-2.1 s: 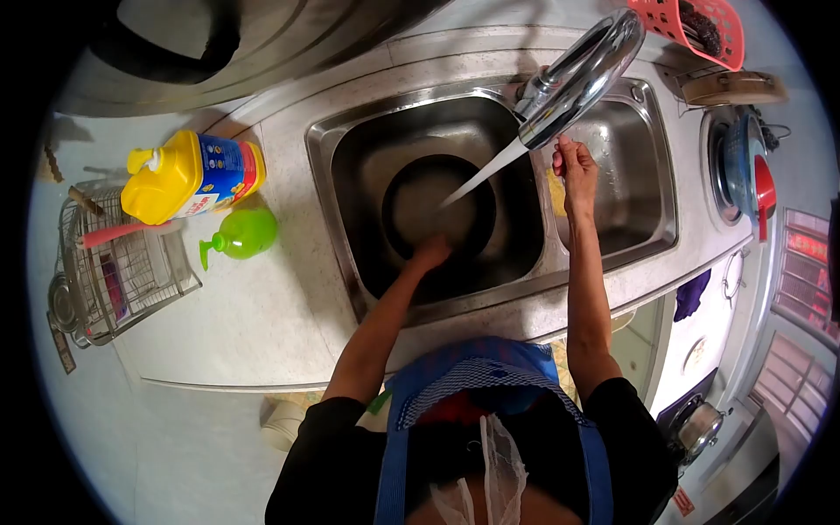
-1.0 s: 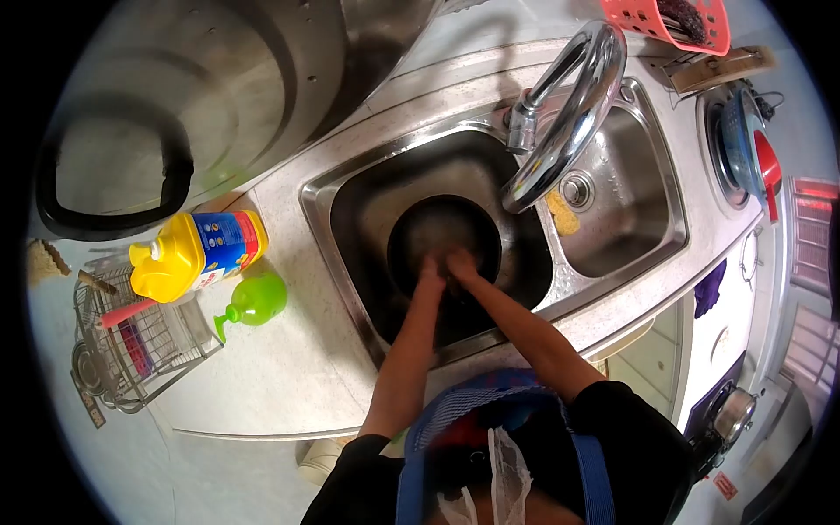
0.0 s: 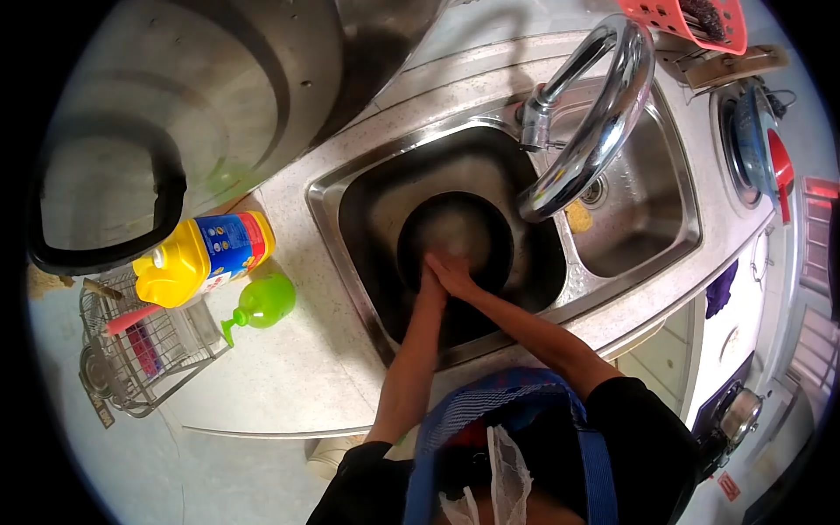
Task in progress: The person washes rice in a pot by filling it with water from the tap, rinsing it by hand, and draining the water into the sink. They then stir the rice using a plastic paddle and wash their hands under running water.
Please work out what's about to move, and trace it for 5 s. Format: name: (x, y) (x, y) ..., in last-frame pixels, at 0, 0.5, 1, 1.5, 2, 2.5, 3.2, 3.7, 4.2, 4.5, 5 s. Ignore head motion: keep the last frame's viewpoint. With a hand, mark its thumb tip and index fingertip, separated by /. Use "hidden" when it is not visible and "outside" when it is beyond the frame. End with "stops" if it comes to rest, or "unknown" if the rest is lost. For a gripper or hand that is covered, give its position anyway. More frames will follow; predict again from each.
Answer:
left hand: (427, 244)/(448, 236) (442, 242)/(461, 239) (442, 219)/(446, 215) (430, 236)/(445, 233) (435, 235)/(433, 234) (434, 246)/(449, 239) (434, 247)/(447, 241) (417, 263)/(430, 256) (467, 249)/(460, 235) (474, 259)/(460, 242) (435, 207)/(453, 222)
right hand: (430, 254)/(431, 246) (452, 253)/(448, 245) (445, 232)/(446, 225) (440, 249)/(440, 236) (453, 239)/(450, 231) (425, 252)/(426, 243) (433, 259)/(433, 249) (437, 255)/(435, 247) (464, 247)/(462, 236) (507, 228)/(509, 220) (557, 158)/(576, 165)

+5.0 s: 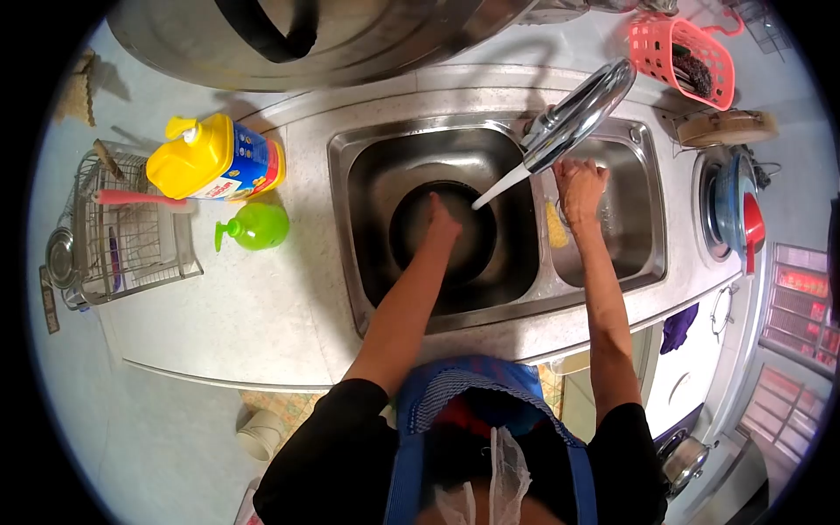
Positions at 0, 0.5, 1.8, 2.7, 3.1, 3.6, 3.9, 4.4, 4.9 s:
left hand: (436, 189)/(445, 210) (451, 209)/(459, 208) (453, 253)/(456, 252) (433, 164)/(462, 152) (480, 227)/(475, 233) (409, 252)/(398, 236) (421, 269)/(425, 257) (414, 285)/(386, 262) (383, 280)/(344, 247)
right hand: (553, 162)/(567, 173) (452, 194)/(448, 207) (572, 159)/(568, 169) (569, 163)/(563, 171) (563, 169)/(560, 176) (524, 207)/(532, 197) (486, 255)/(493, 239) (496, 275)/(493, 247) (481, 287)/(480, 255)

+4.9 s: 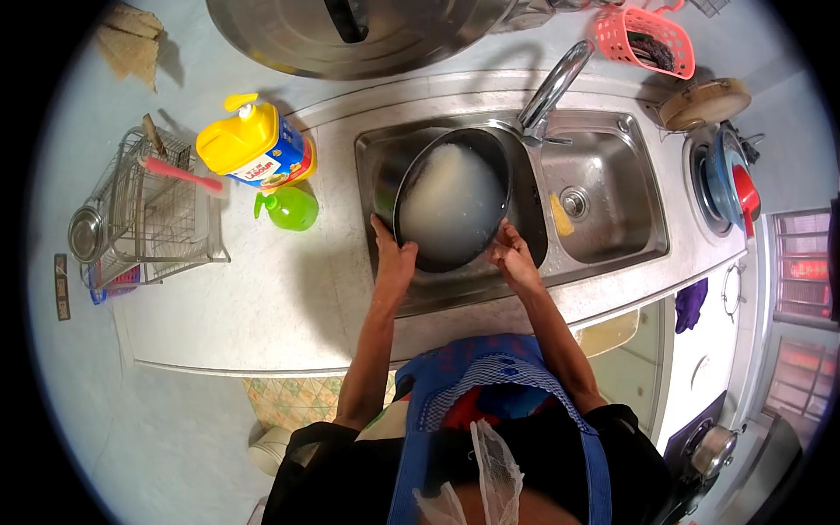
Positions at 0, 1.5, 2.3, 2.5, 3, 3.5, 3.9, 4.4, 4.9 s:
black rice cooker pot: (451, 199) (446, 188) (457, 184) (460, 183) (461, 182) (458, 181) stops
left hand: (407, 244)/(372, 218) (408, 242)/(365, 202) (419, 244)/(371, 194) (421, 246)/(372, 195) (422, 250)/(372, 195) (415, 253)/(368, 200) (414, 255)/(367, 203) (414, 256)/(365, 204) (418, 262)/(363, 207)

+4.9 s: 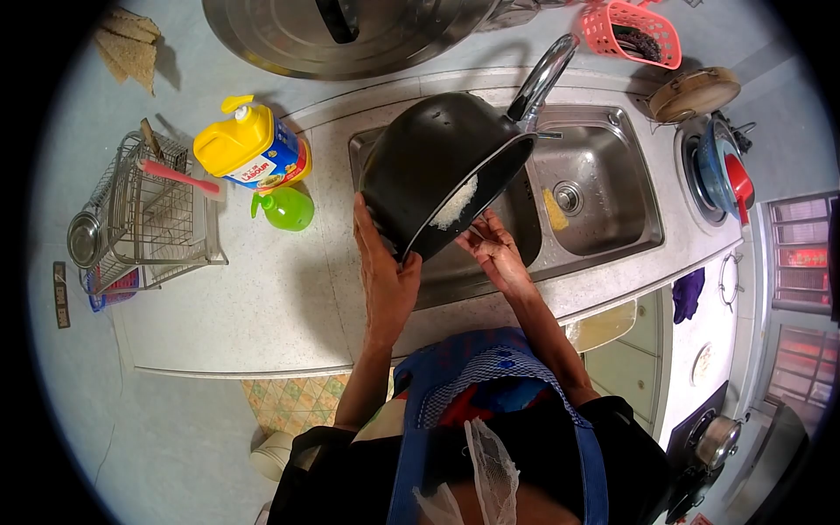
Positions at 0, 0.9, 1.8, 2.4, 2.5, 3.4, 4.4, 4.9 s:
black rice cooker pot: (445, 175) (444, 190) (448, 176) (453, 196) (450, 194) (457, 235) (337, 302) (338, 303)
left hand: (411, 253)/(356, 200) (435, 239)/(440, 232) (431, 230)/(422, 218) (432, 243)/(440, 237) (430, 244)/(438, 238) (452, 302)/(461, 290) (336, 360)/(343, 350) (338, 358)/(348, 350)
right hand: (478, 249)/(481, 205) (535, 141)/(543, 140) (462, 219)/(445, 211) (541, 146)/(543, 134) (547, 143)/(545, 132) (547, 132)/(547, 134) (548, 135)/(548, 133) (550, 134)/(549, 126)

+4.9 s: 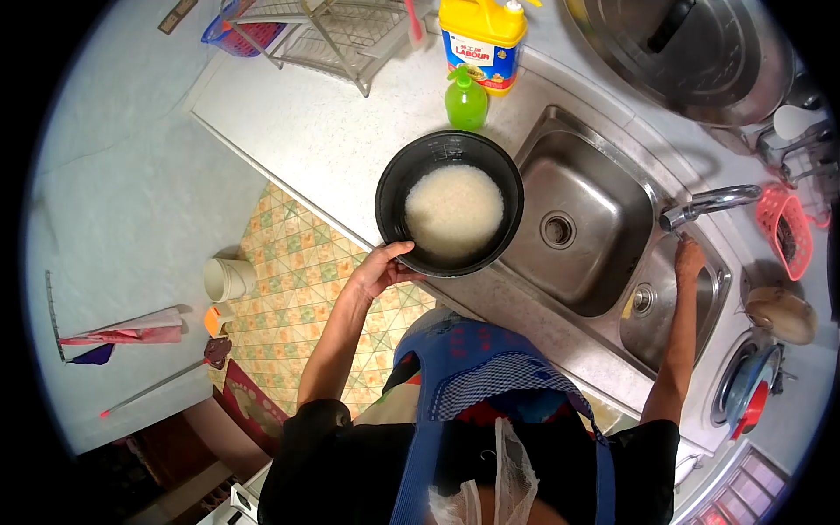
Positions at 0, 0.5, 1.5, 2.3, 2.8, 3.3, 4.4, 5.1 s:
black rice cooker pot: (449, 203) (449, 203) (448, 204) (448, 203) (449, 203) (449, 203) (520, 182) (520, 174)
left hand: (412, 243)/(420, 246) (412, 245)/(419, 246) (414, 252)/(410, 240) (407, 279)/(403, 256) (409, 244)/(418, 250) (416, 247)/(426, 249) (470, 244)/(449, 202) (471, 238)/(441, 190)
right hand: (682, 242)/(685, 237) (673, 234)/(674, 222) (464, 195)/(440, 192) (470, 195)/(448, 194) (448, 238)/(435, 239) (474, 197)/(466, 190) (542, 243)/(532, 240) (526, 227)/(531, 231)

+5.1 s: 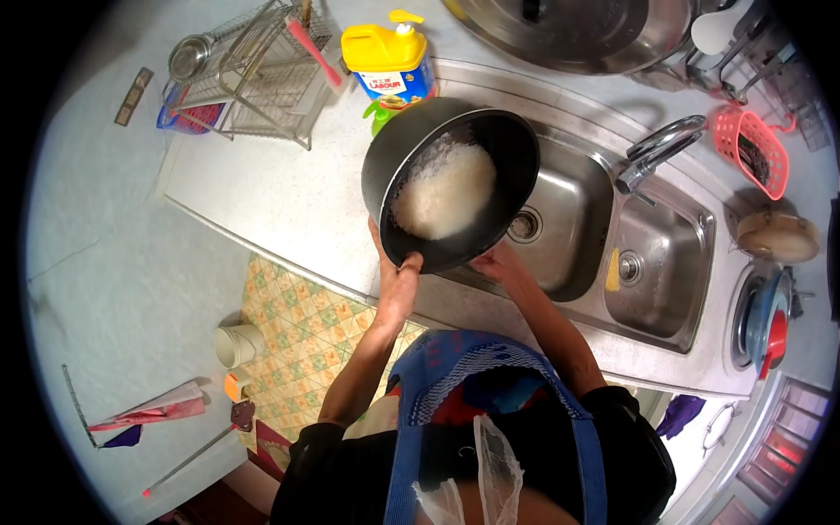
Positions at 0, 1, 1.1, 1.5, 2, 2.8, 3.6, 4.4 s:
black rice cooker pot: (451, 185) (383, 231) (381, 232) (368, 230) (360, 229) (357, 230) (350, 227) (353, 223)
white plastic rice paddle: (723, 25) (723, 25) (723, 25) hidden hidden (401, 238) (400, 210) (429, 212)
left hand: (413, 259)/(377, 222) (374, 293)/(387, 277) (372, 294)/(385, 276) (358, 284)/(369, 273) (353, 277)/(364, 273) (353, 282)/(356, 272) (344, 303)/(348, 291) (348, 288)/(350, 289)
right hand: (476, 232)/(480, 235) (492, 251)/(489, 249) (498, 251)/(495, 242) unknown

